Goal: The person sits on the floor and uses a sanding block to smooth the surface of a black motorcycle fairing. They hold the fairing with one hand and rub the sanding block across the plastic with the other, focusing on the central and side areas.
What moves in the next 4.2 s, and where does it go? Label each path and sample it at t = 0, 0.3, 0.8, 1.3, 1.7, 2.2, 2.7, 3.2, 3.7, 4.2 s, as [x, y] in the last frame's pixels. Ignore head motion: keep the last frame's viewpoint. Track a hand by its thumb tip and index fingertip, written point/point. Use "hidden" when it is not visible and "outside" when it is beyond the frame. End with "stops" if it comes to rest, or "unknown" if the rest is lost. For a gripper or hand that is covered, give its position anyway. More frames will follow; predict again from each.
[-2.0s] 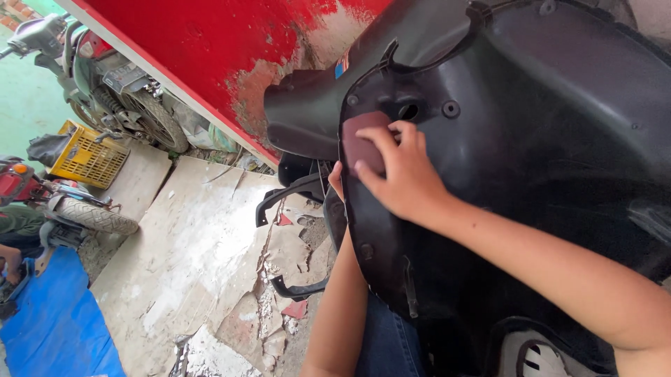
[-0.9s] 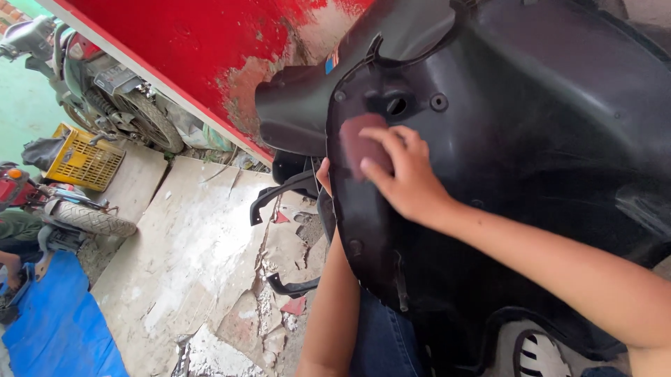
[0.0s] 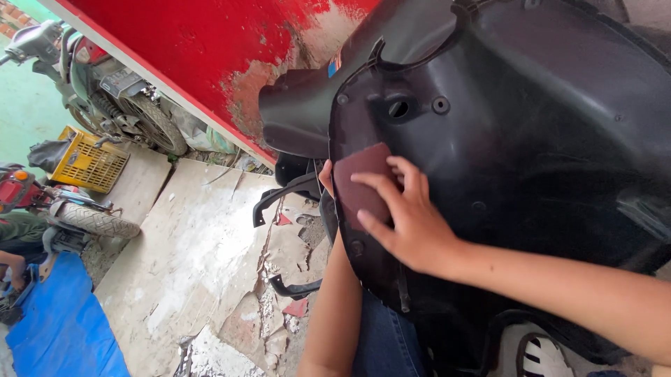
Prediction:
reddish-brown sanding pad: [364, 184] [370, 185] [378, 171] [366, 173] [374, 151] [362, 173] [374, 128] [360, 166] [381, 162] [372, 192]
right hand: [364, 216]/[360, 175] [369, 215]/[369, 173] [378, 194]/[384, 157] [369, 202]/[368, 163] [372, 183]/[372, 149] [359, 202]/[358, 163] [369, 150]/[376, 118] [358, 195]/[356, 154] [379, 185]/[385, 149] [373, 222]/[373, 179]

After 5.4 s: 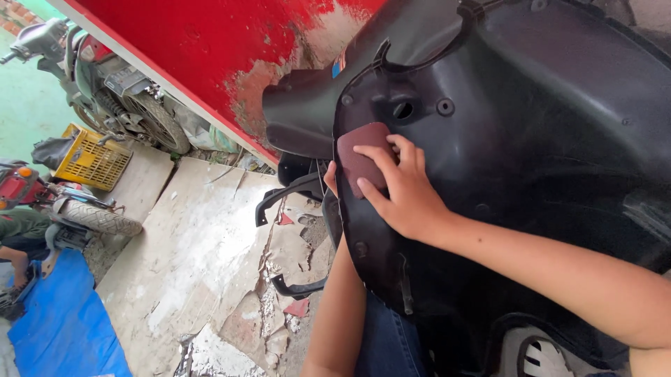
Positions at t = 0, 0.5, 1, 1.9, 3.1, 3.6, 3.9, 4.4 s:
reddish-brown sanding pad: [365, 157] [375, 128] [416, 88] [385, 107] [392, 105] [410, 92] [417, 93] [413, 98]
right hand: [363, 183]/[362, 147] [372, 145]/[376, 114] [412, 101]/[413, 74] [399, 131]/[383, 93] [412, 120]/[389, 98] [427, 99]/[410, 83] [435, 101]/[417, 84] [434, 103]/[424, 89]

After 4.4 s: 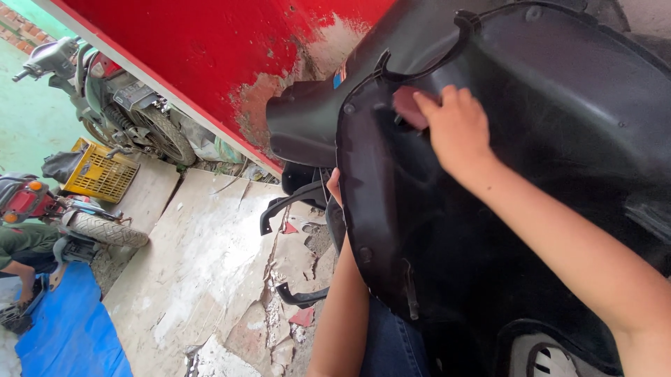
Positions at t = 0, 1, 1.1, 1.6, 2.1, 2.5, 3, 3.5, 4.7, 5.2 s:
reddish-brown sanding pad: [413, 106] [441, 93] [442, 94] [452, 94] [449, 88] [443, 133] [441, 144] [403, 152] [449, 143] [431, 176]
right hand: [434, 110]/[424, 97] [459, 109]/[438, 75] [465, 103]/[446, 63] [457, 112]/[455, 105] [453, 106]/[456, 89] [453, 158]/[451, 139] [455, 174]/[449, 153] [428, 183]/[413, 160] [469, 174]/[456, 152] [457, 200]/[440, 177]

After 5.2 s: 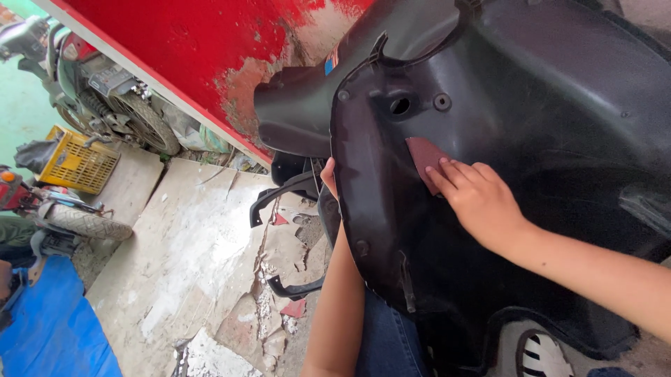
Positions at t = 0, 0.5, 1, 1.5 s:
reddish-brown sanding pad: [429, 163] [397, 171] [421, 168] [404, 175]
right hand: [454, 188]/[437, 165] [441, 200]/[414, 169] [450, 206]/[425, 173] [444, 216]/[422, 179]

